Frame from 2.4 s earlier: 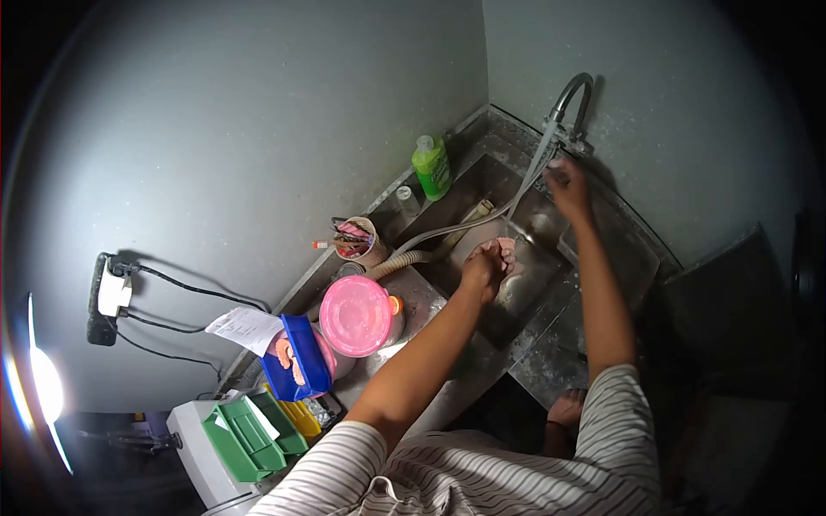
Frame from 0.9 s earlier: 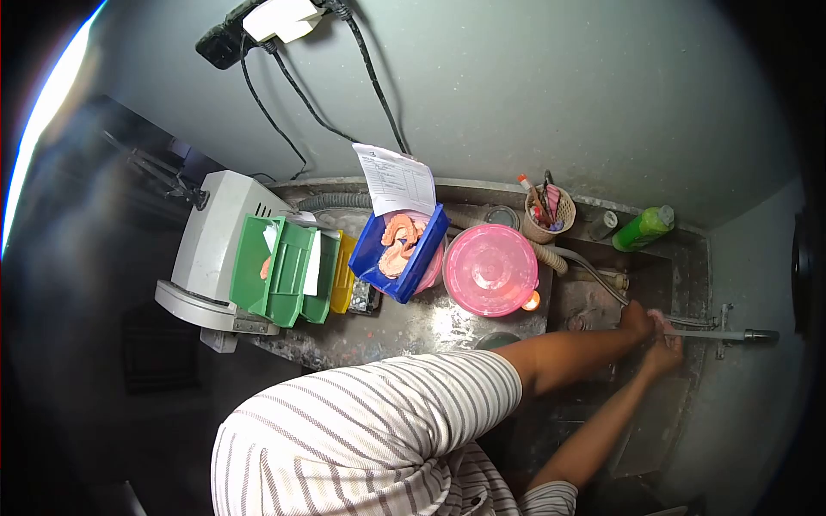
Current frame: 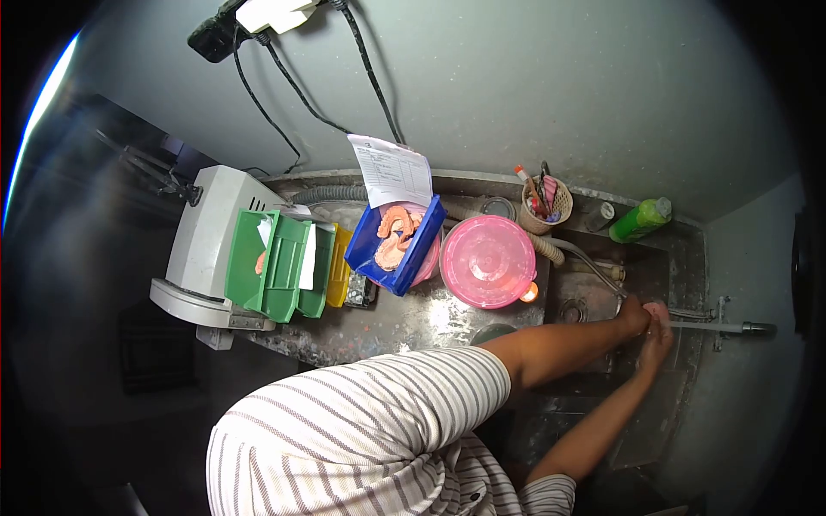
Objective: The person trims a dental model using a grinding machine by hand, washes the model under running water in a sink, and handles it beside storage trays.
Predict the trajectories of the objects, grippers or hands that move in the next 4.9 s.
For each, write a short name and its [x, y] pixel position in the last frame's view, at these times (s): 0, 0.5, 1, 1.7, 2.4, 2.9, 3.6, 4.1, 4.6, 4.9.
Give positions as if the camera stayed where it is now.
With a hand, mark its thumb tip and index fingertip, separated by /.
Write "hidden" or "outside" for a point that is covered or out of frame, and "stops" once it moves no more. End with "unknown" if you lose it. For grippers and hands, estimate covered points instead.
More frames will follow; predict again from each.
pink dental arch model: [656, 313] [644, 300] [660, 331] [622, 301] [633, 314] [641, 323] stops
pink toothbrush with orange head: [530, 183] [530, 183] [530, 183] [530, 183] [635, 187] [658, 349] [662, 355] [659, 357] [654, 355] [655, 348]
left hand: [654, 310]/[651, 310] [636, 293]/[641, 302] [658, 329]/[661, 328] [627, 300]/[632, 302] [611, 299]/[616, 311] [639, 290]/[645, 316] [638, 276]/[652, 323] [645, 277]/[656, 319] [639, 274]/[655, 316] [644, 287]/[652, 322]
right hand: [654, 313]/[656, 302] [647, 300]/[649, 292] [668, 330]/[670, 331] [621, 290]/[625, 295] [636, 185]/[635, 175] [647, 329]/[646, 334] [662, 334]/[660, 339] [656, 330]/[656, 323] [656, 328]/[656, 327] [643, 322]/[645, 328]

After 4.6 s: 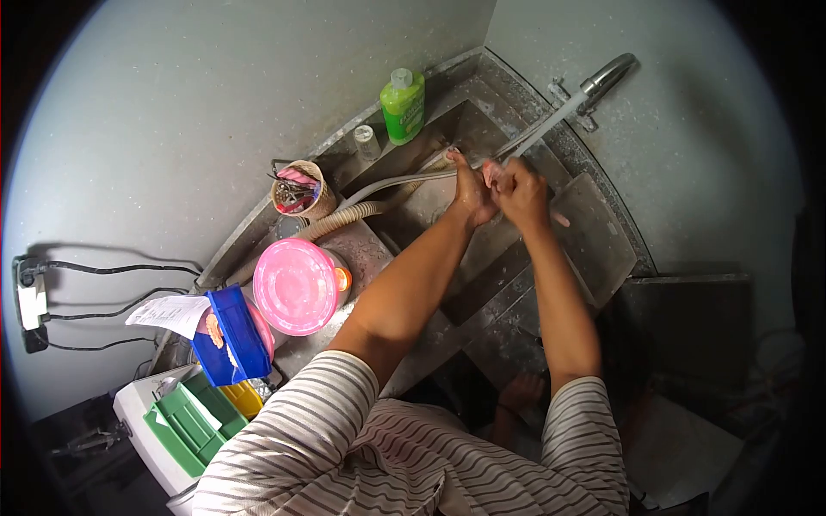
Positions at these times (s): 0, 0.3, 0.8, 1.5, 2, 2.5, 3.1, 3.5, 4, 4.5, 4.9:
pink dental arch model: [493, 174] [494, 178] [495, 184] [496, 192] [459, 241] [408, 345] [346, 372] [320, 392] [299, 415] [285, 413] [291, 404]
pink toothbrush with orange head: [529, 196] [524, 190] [515, 180] [503, 167] [573, 121] [513, 172] [373, 373] [359, 386] [329, 442] [303, 452] [273, 471]
left hand: [443, 149]/[494, 166] [460, 154]/[499, 171] [473, 141]/[500, 166] [482, 170]/[494, 181] [435, 222]/[458, 218] [400, 356]/[400, 355] [325, 400]/[333, 384] [306, 429]/[305, 408] [295, 436]/[299, 416] [279, 436]/[277, 417] [273, 439]/[278, 420]
right hand: [503, 175]/[501, 175] [489, 182]/[496, 184] [488, 164]/[498, 176] [499, 165]/[502, 168] [568, 121]/[573, 122] [488, 189]/[500, 190] [342, 409]/[359, 399] [328, 426]/[321, 394] [302, 474]/[283, 447] [284, 483]/[275, 453] [238, 482]/[236, 465]

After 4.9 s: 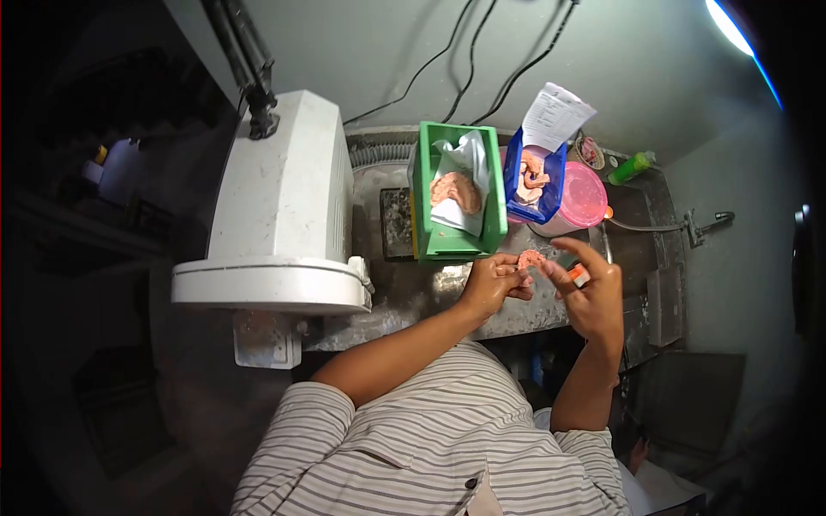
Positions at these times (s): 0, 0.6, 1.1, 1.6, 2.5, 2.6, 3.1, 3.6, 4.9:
pink dental arch model: [530, 261] [539, 278] [540, 278] [535, 276] [537, 283] stops
pink toothbrush with orange head: [581, 276] [503, 137] [498, 94] [594, 254] [571, 285] [582, 253] [564, 171] [569, 174] [598, 332]
cream and pink dental arch model: [532, 166] [532, 166] [532, 166] [532, 166] [532, 166] [532, 166] [530, 162] [540, 175] [571, 259]
crumpled white paper slip: [461, 178] [474, 181] [472, 146] stops
left hand: [527, 270]/[527, 262] [525, 285]/[526, 279] [526, 285]/[526, 279] [524, 285]/[527, 273] [509, 288]/[507, 285] [510, 287]/[509, 283] [507, 286]/[505, 283] [511, 280]/[510, 277] [553, 267]/[565, 246]
right hand: [547, 265]/[556, 248] [480, 150]/[466, 135] [486, 111]/[495, 102] [568, 257]/[571, 245] [554, 266]/[560, 263] [564, 233]/[571, 223] [543, 164]/[542, 163] [551, 171]/[559, 167] [573, 297]/[580, 293]

